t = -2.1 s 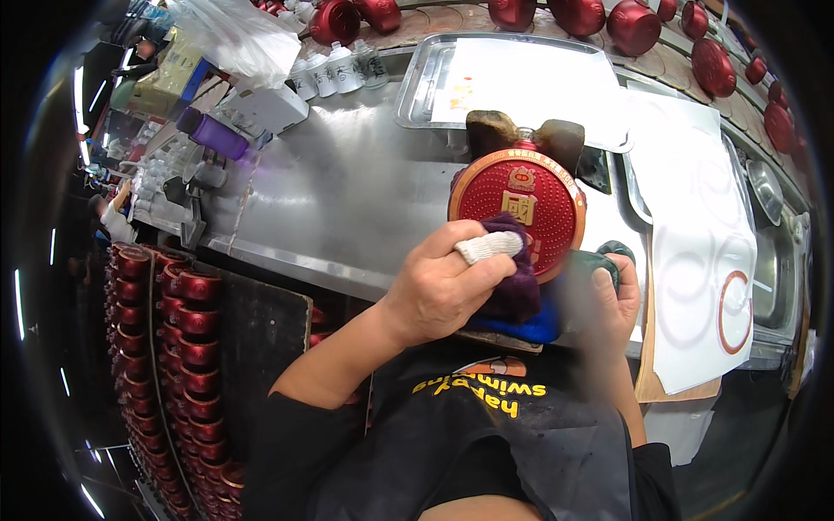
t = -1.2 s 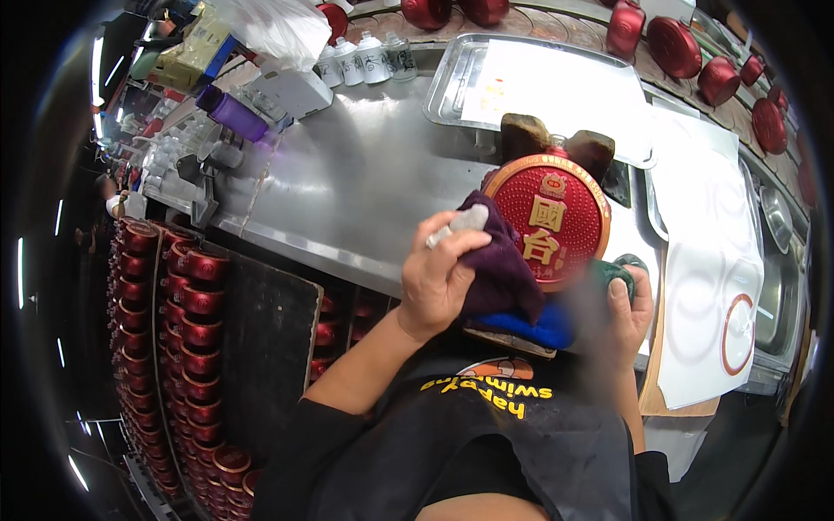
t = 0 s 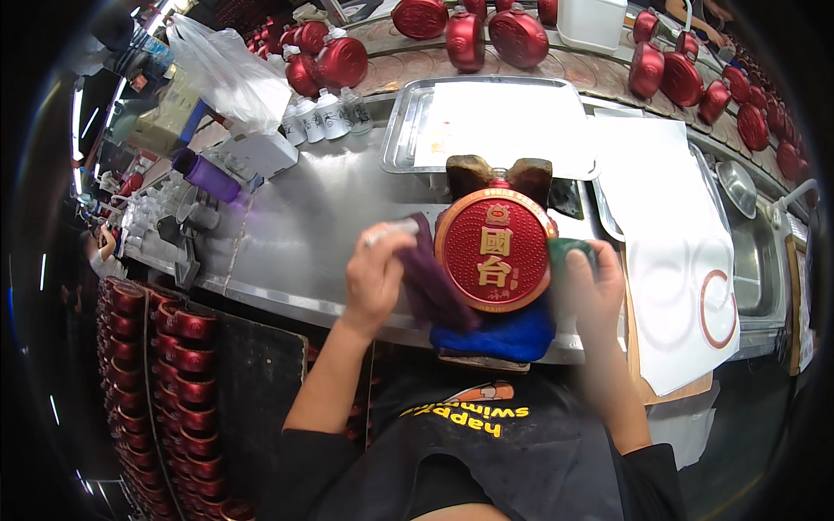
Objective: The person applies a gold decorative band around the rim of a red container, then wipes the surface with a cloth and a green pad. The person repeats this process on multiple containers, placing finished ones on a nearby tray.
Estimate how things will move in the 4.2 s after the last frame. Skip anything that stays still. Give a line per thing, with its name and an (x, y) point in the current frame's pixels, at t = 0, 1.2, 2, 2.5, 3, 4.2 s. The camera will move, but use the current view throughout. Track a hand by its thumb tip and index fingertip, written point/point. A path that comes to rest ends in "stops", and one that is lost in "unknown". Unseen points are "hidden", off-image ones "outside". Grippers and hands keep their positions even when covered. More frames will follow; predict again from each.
red round bottle with gold rim: (495, 249) (307, 371) (232, 492) (234, 496) (211, 504) hidden
purple cloth: (430, 280) (394, 233) stops
green scraper pad: (571, 254) hidden hidden hidden hidden (565, 285)
left hand: (396, 253)/(409, 239) (268, 344)/(272, 335) (210, 486)/(215, 495) (213, 488)/(219, 496) (198, 372)/(184, 364) (504, 313)/(451, 221)
right hand: (570, 252)/(571, 251) (503, 54)/(508, 42) (452, 148)/(453, 121) (476, 132)/(476, 99) unknown

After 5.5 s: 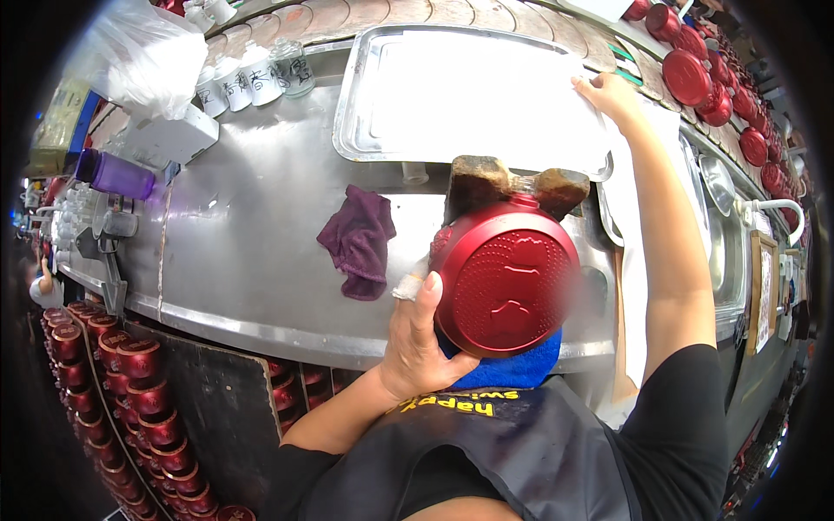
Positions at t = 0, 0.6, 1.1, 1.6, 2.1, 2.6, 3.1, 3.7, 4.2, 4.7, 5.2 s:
green scraper pad: hidden hidden (677, 243) (565, 258) (562, 260) (562, 258) (560, 249) hidden hidden hidden hidden
gold character decal: hidden hidden (597, 274) (519, 282) (516, 284) (515, 282) (515, 284) (513, 290) (514, 284) stops
left hand: (481, 343)/(437, 275) (482, 338)/(423, 266) (484, 330)/(433, 262) (509, 306)/(438, 221) (503, 308)/(439, 228) (507, 309)/(439, 226) (508, 310)/(440, 230) (524, 240)/(471, 204) (501, 278)/(447, 197) (504, 312)/(431, 220) (501, 306)/(433, 217)
right hand: (580, 81)/(589, 84) (640, 127)/(645, 127) (633, 255)/(641, 246) (536, 253)/(550, 246) (535, 256)/(549, 251) (536, 253)/(551, 246) (540, 242)/(549, 228) (536, 301)/(530, 258) (544, 316)/(543, 272) (533, 345)/(522, 316) (575, 309)/(583, 285)

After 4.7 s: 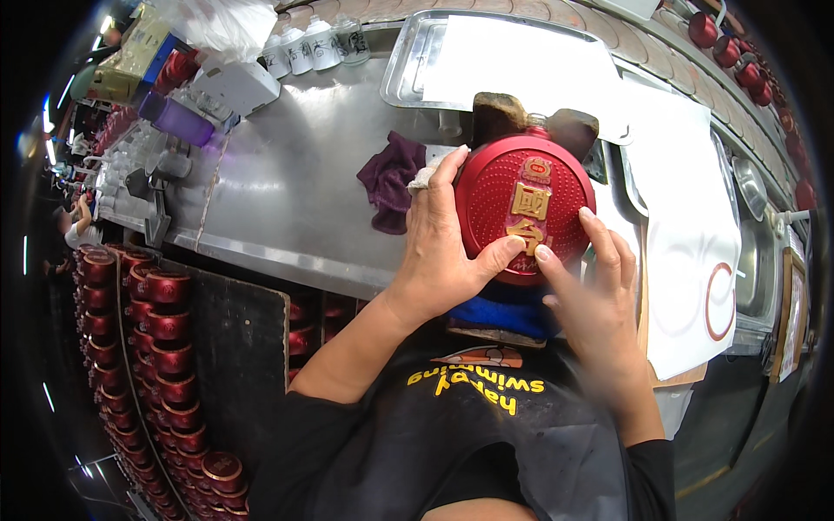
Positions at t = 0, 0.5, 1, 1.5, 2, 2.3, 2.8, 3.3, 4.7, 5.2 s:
green scraper pad: hidden hidden (545, 302) (591, 137) (511, 265) (523, 335) hidden hidden hidden (613, 73)
white paper sheet: (519, 65) (519, 65) (519, 65) (519, 65) (519, 65) (519, 65) (519, 65) (519, 65) (517, 59) (476, 51)
left hand: (520, 246)/(457, 152) (517, 239)/(459, 153) (507, 266)/(497, 186) (523, 299)/(542, 227) (494, 185)/(506, 118) (512, 256)/(536, 201) (518, 293)/(537, 252) (489, 189)/(499, 154) (418, 40)/(407, 53) (369, 58)/(360, 67)
right hand: (550, 297)/(537, 254) (592, 254)/(592, 209) (566, 308)/(567, 298) (590, 138)/(599, 133) (540, 261)/(528, 252) (551, 320)/(546, 306) (664, 143)/(655, 126) (627, 100)/(631, 104) (630, 96)/(632, 100) (578, 28)/(572, 32)

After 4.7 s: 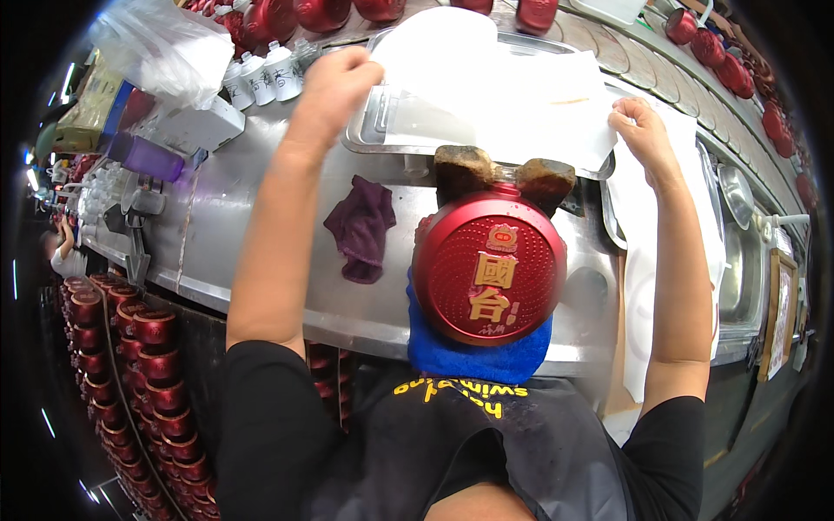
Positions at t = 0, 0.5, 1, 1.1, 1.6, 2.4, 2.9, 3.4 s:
green scraper pad: hidden (594, 95) hidden hidden hidden hidden (577, 157) hidden
white paper sheet: (489, 85) (443, 78) (434, 87) (437, 85) (441, 82) (448, 84) stops
left hand: (379, 71)/(368, 86) (330, 91)/(321, 100) (354, 114)/(347, 101) (377, 117)/(370, 102) (407, 139)/(394, 104) (445, 123)/(428, 98) (247, 225)/(305, 184) (309, 393)/(433, 316)
right hand: (612, 114)/(613, 118) (557, 47)/(550, 49) (509, 90)/(542, 105) (501, 91)/(540, 108) (514, 121)/(508, 87) (552, 122)/(557, 120) (643, 150)/(632, 130) (457, 345)/(441, 314)

